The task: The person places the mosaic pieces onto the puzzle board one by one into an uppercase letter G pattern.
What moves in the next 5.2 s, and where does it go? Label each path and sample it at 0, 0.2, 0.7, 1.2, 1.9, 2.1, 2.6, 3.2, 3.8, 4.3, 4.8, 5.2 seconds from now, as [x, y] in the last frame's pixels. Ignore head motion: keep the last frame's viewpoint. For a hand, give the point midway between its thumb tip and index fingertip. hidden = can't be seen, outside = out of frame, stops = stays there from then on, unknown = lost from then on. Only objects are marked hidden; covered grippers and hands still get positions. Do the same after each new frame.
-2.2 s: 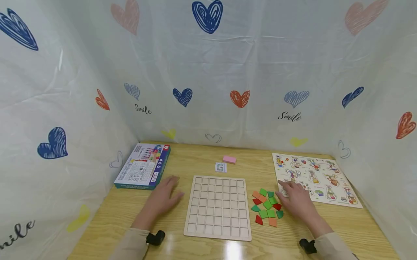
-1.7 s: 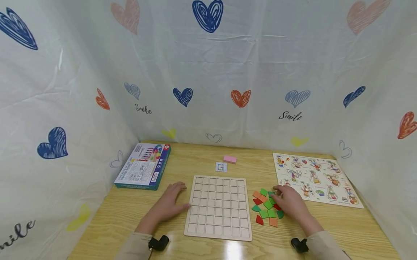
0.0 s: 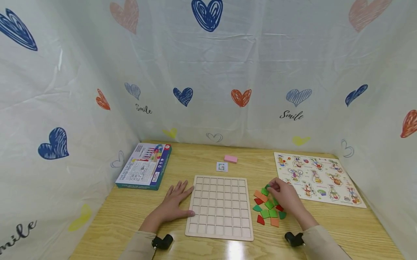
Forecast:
dark green quarter-circle tile: [268, 186] [262, 186] [240, 182] [221, 182] [207, 186] stops
right hand: [268, 190] [261, 188] [238, 184] [220, 183] [206, 185] [204, 186] [203, 190] [213, 185] [240, 188] [261, 192] [265, 195] [265, 193]

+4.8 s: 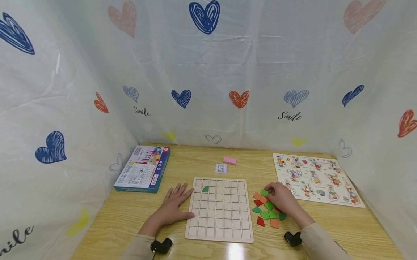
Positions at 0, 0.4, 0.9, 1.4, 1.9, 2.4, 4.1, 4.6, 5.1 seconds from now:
light green square tile: [265, 193] [264, 192] [255, 189] [234, 189] [217, 187] [212, 189] stops
right hand: [265, 196] [265, 194] [255, 190] [232, 190] [216, 187] [211, 189] [249, 192] [254, 197] [255, 193]

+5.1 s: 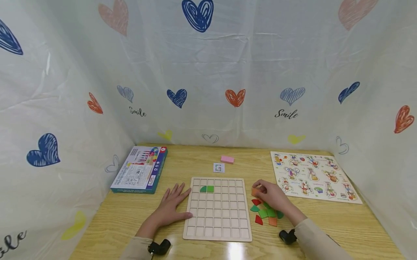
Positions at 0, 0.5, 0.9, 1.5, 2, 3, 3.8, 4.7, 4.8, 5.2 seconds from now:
orange square tile: [255, 191] [243, 189] [229, 187] [218, 188] stops
right hand: [253, 192] [241, 188] [226, 187] [216, 188] [215, 191] [244, 189] [272, 201] [277, 217] stops

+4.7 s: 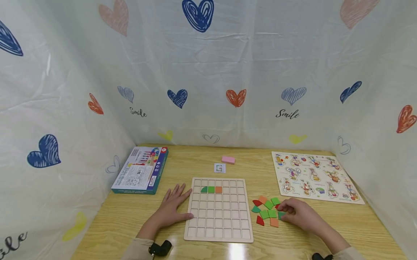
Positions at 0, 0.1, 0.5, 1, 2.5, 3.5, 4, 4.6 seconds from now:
dark green quarter-circle tile: [281, 215] [281, 215] [282, 215] [281, 210] [239, 188] [225, 190] stops
right hand: [279, 218] [279, 219] [280, 219] [280, 212] [237, 188] [222, 191] [222, 193] [229, 190]

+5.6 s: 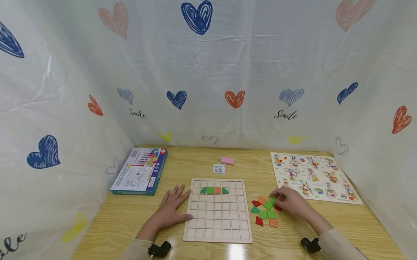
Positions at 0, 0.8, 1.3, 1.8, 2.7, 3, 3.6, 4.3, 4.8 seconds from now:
light green square tile: [273, 201] [272, 199] [262, 194] [239, 194] [204, 195] stops
right hand: [271, 202] [271, 201] [261, 195] [237, 194] [202, 196] [200, 198] [200, 200] [214, 198] [239, 195]

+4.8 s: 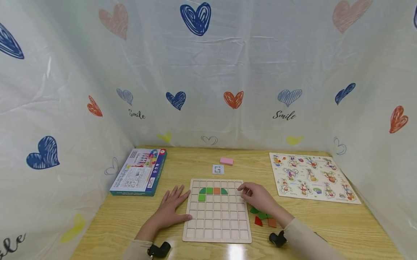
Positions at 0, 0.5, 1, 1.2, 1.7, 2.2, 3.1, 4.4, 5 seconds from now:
orange square tile: [260, 200] [260, 200] [260, 200] [260, 198] [254, 195] [237, 196] [202, 204] stops
right hand: [238, 195] [256, 198] [258, 203] [257, 201] [252, 195] [235, 197] [200, 205] [204, 208] [233, 202]

